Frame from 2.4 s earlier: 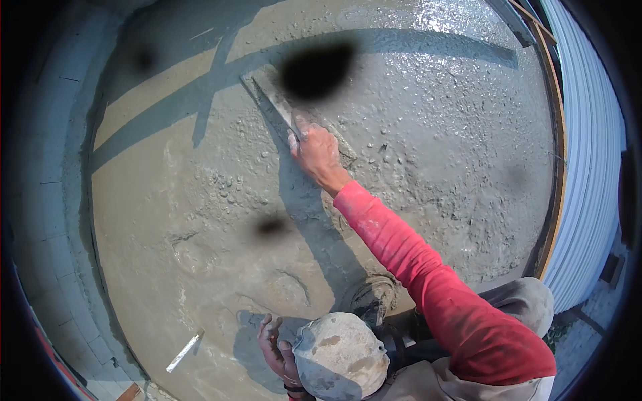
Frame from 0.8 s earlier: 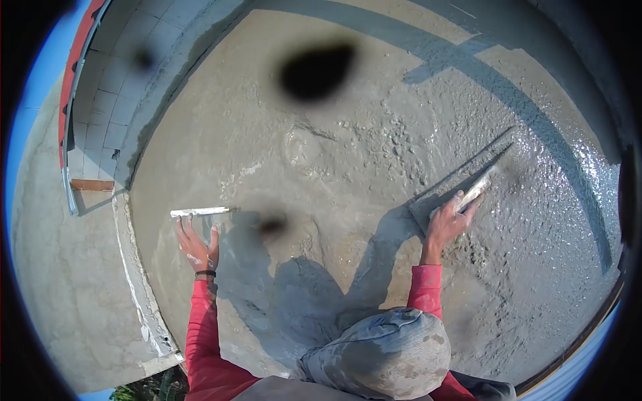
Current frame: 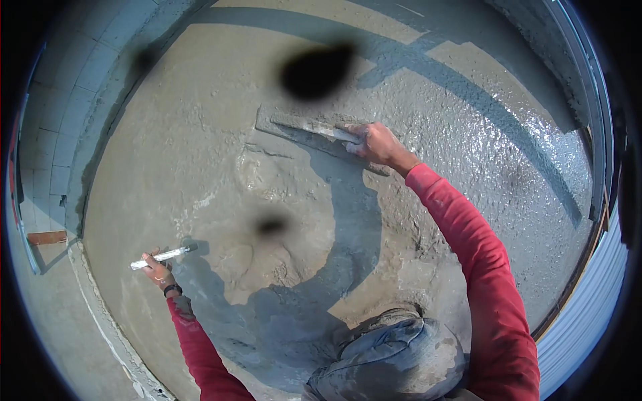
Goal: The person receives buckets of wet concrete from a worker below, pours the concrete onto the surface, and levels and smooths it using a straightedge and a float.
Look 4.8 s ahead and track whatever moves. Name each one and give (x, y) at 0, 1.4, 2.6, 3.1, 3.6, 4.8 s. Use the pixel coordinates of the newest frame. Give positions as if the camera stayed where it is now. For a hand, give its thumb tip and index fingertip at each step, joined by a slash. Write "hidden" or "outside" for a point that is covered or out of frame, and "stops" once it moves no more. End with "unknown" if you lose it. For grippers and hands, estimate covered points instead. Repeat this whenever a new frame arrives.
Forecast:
long rectangular concrete float: (321, 138) (280, 101) (487, 139) (532, 271) (493, 350) (284, 399)
left hand: (144, 250)/(151, 249) (148, 252)/(155, 252) (177, 231)/(170, 235) (558, 348)/(574, 301) (471, 394)/(476, 372) outside
right hand: (348, 145)/(343, 124) (273, 117)/(278, 98) (476, 128)/(488, 127) (533, 259)/(537, 265) (490, 344)/(487, 354) outside

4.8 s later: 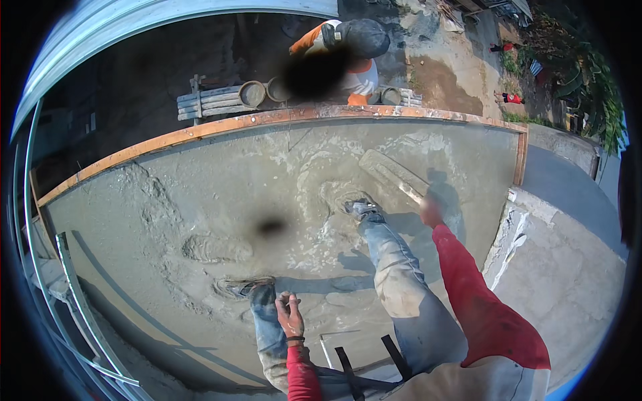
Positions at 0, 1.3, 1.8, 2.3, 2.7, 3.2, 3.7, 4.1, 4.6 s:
orange cement-stained bucket: (389, 97) (389, 97) (389, 97) (389, 97) (389, 97) (389, 97) (389, 97) (389, 97) (259, 43)
left hand: (288, 295)/(286, 292) (334, 317)/(329, 309) (337, 299)/(333, 292) (315, 273)/(298, 262) (282, 263)/(264, 254) (273, 275)/(253, 268) (253, 255)/(235, 246) (260, 243)/(246, 236) (258, 255)/(244, 250)
right hand: (420, 210)/(424, 192) (440, 211)/(439, 205) (388, 158)/(390, 158) (315, 100)/(315, 93) (334, 64)/(336, 56) (331, 52)/(330, 48) (329, 66)/(329, 66) (320, 72)/(322, 72) (261, 35)/(245, 24)

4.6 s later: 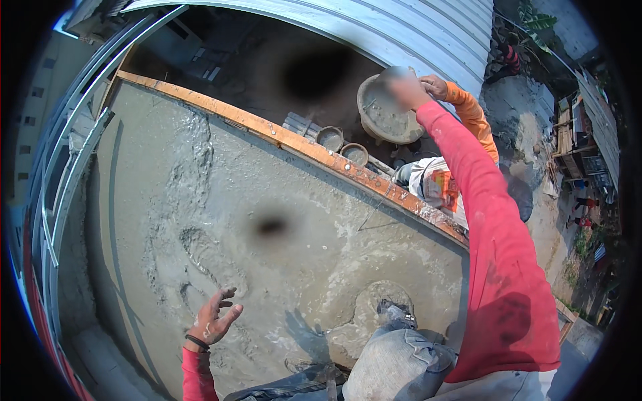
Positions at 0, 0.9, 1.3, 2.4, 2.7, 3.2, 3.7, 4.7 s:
orange cement-stained bucket: (391, 108) (197, 310) (170, 347) (173, 356) (160, 349) (448, 219) (545, 120) hidden
orange cement-stained bucket: (354, 155) (354, 155) (354, 155) (354, 155) (354, 155) (354, 155) (372, 122) (337, 208)
left hand: (241, 305)/(232, 288) (189, 303)/(193, 271) (183, 346)/(174, 323) (174, 378)/(178, 373) (185, 346)/(163, 328) (211, 280)/(186, 247) (220, 295)/(205, 273) (220, 260)/(249, 222)
right hand: (399, 98)/(390, 78) (59, 244)/(43, 228) (137, 330)/(134, 311) (167, 343)/(164, 323) (144, 334)/(128, 315) unknown

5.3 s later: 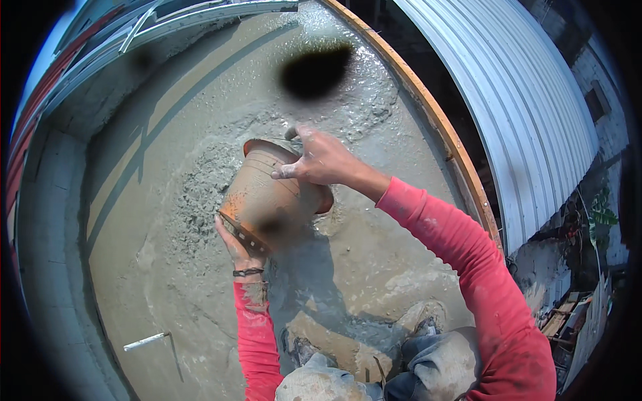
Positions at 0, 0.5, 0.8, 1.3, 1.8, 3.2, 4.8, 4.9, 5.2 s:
orange cement-stained bucket: (273, 195) (261, 160) (234, 169) (599, 160) (593, 256) hidden hidden hidden hidden
orange cement-stained bucket: (441, 194) (441, 194) (441, 194) (441, 194) (441, 194) (484, 203) (312, 116) (334, 111) hidden
left hand: (221, 213)/(241, 205) (226, 168)/(198, 165) (195, 196)/(179, 182) (350, 209)/(329, 146) (309, 230)/(300, 192) (428, 201)/(457, 199) (323, 153)/(307, 131) (334, 149)/(317, 126) (401, 162)/(383, 128)
right hand: (281, 168)/(298, 135) (294, 172)/(308, 152) (284, 172)/(299, 145) (608, 202)/(616, 203) (528, 209)/(534, 208) unknown

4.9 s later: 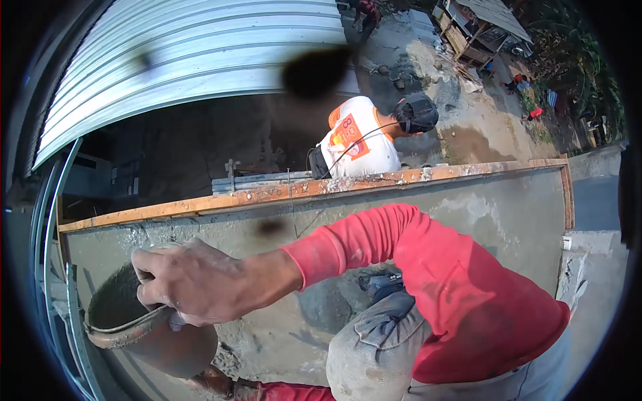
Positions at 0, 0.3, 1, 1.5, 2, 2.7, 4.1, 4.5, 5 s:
long rectangular concrete float: hidden (455, 266) (455, 266) (446, 242) (210, 317) (277, 250) hidden hidden hidden
orange cement-stained bucket: hidden hidden hidden hidden hidden hidden (346, 153) (346, 153) (287, 77)
left hand: (177, 367)/(164, 356) (184, 325)/(160, 314) (157, 315)/(138, 296) (180, 363)/(154, 351) outside/(265, 397) (289, 391)/(262, 374) (266, 384)/(255, 375) (259, 376)/(250, 369) (263, 378)/(250, 373)
right hand: (176, 316)/(157, 294) outside (486, 249)/(490, 242) (469, 264)/(473, 250) (232, 315)/(212, 305) (317, 250)/(314, 227) (342, 98)/(344, 97) (339, 100)/(345, 104) (295, 21)/(298, 29)

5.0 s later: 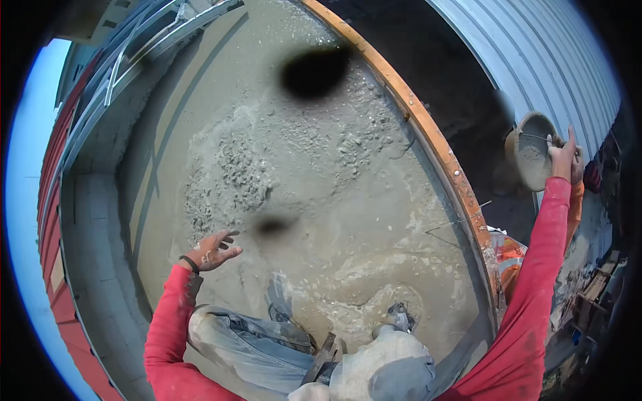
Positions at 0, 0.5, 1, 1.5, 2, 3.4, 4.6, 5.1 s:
long rectangular concrete float: hidden hidden hidden hidden hidden hidden (379, 245) (247, 170)
orange cement-stained bucket: (532, 151) (351, 250) (188, 281) (173, 288) (129, 280) hidden hidden hidden
left hand: (240, 249)/(234, 230) (286, 209)/(319, 212) (201, 292)/(202, 263) (176, 319)/(169, 293) (112, 307)/(118, 308) (252, 219)/(255, 173) (266, 278)/(244, 232) (236, 253)/(216, 217)
right hand: (569, 133)/(565, 139) (546, 109)/(522, 79) (143, 306)/(145, 297) (129, 289)/(134, 275) (120, 262)/(125, 259) unknown

